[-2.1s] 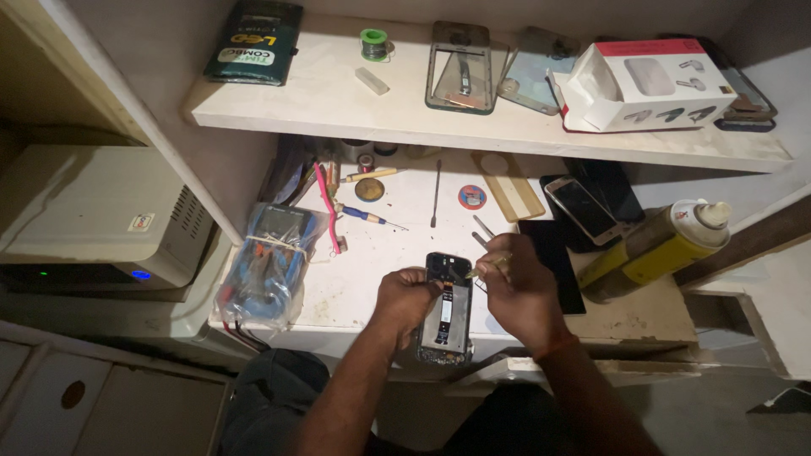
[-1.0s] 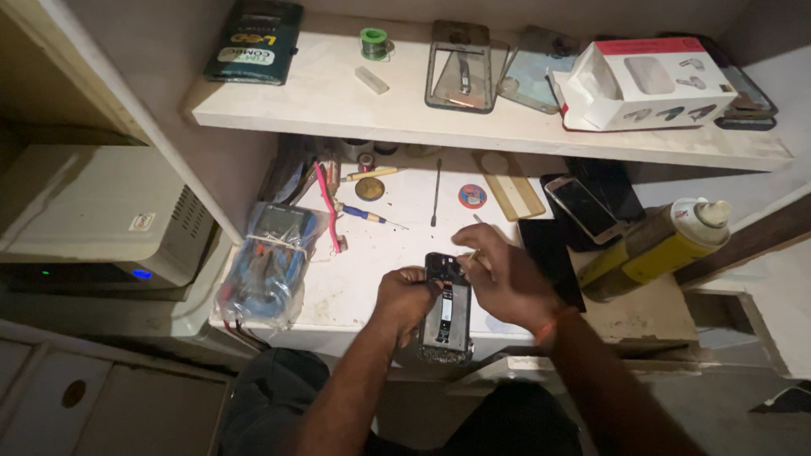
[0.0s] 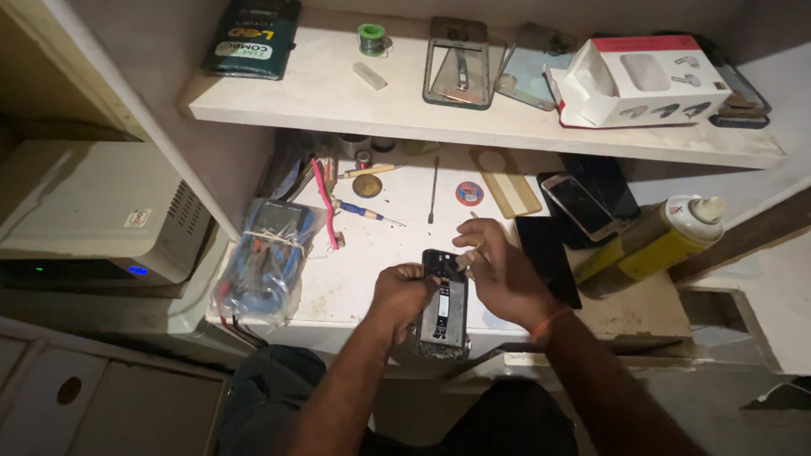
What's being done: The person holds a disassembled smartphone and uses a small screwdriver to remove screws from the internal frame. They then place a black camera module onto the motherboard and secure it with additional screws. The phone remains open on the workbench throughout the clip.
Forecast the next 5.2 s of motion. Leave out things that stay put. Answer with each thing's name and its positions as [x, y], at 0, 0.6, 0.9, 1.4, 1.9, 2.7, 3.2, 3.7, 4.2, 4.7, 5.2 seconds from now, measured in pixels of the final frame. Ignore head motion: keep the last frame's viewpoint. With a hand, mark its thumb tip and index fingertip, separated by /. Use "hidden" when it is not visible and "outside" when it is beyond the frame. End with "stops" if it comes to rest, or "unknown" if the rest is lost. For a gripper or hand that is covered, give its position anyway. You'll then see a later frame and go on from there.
small gold screwdriver: [473, 255] [474, 250] [467, 252] [471, 253] [473, 253] [437, 302] [435, 293] [432, 286] [431, 290] [458, 270] [453, 273]
left hand: [437, 279]/[441, 282] [437, 275]/[439, 280] [439, 274]/[440, 280] [409, 260]/[429, 269] [401, 259]/[425, 276] [365, 247]/[430, 273] [368, 250]/[429, 271] [366, 246]/[425, 275] [383, 246]/[428, 272] [437, 284]/[444, 277] [435, 289]/[442, 280]
right hand: [471, 247]/[468, 230] [463, 242]/[482, 234] [461, 251]/[462, 231] [457, 250]/[475, 237] [457, 249]/[479, 232] [433, 305]/[418, 290] [431, 304]/[424, 293] [432, 308]/[432, 287] [434, 303]/[422, 282] [461, 277]/[455, 270] [457, 281]/[445, 274]

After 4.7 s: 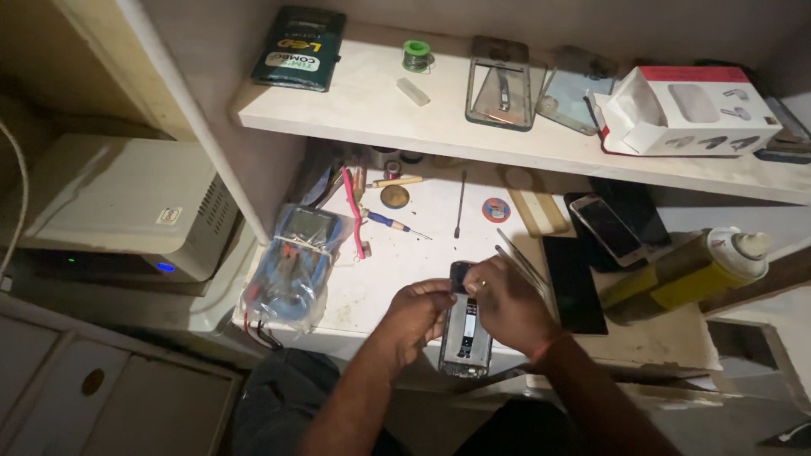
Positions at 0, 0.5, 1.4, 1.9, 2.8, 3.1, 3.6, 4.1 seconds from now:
small gold screwdriver: [478, 285] [473, 287] [482, 280] [501, 253] [488, 274] [487, 273] [486, 273] [465, 273]
right hand: [481, 292]/[475, 285] [475, 296]/[464, 288] [469, 282]/[466, 275] [511, 240]/[521, 230] [492, 262]/[496, 259] [491, 261]/[498, 258] [484, 265]/[490, 260] [465, 275]/[460, 236]

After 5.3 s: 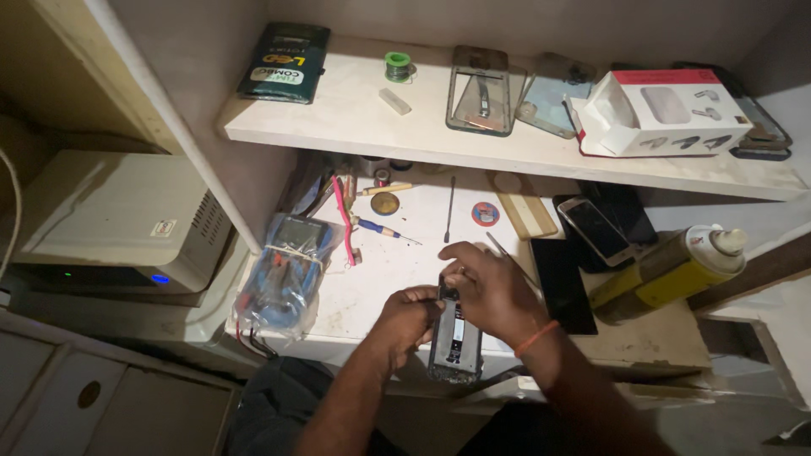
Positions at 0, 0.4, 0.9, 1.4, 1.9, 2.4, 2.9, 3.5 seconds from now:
right hand: [446, 274]/[437, 251] [453, 279]/[437, 240] [452, 277]/[443, 254] [450, 279]/[447, 254] [444, 281]/[452, 247] [448, 282]/[460, 256] [453, 279]/[446, 253] [448, 275]/[447, 250]

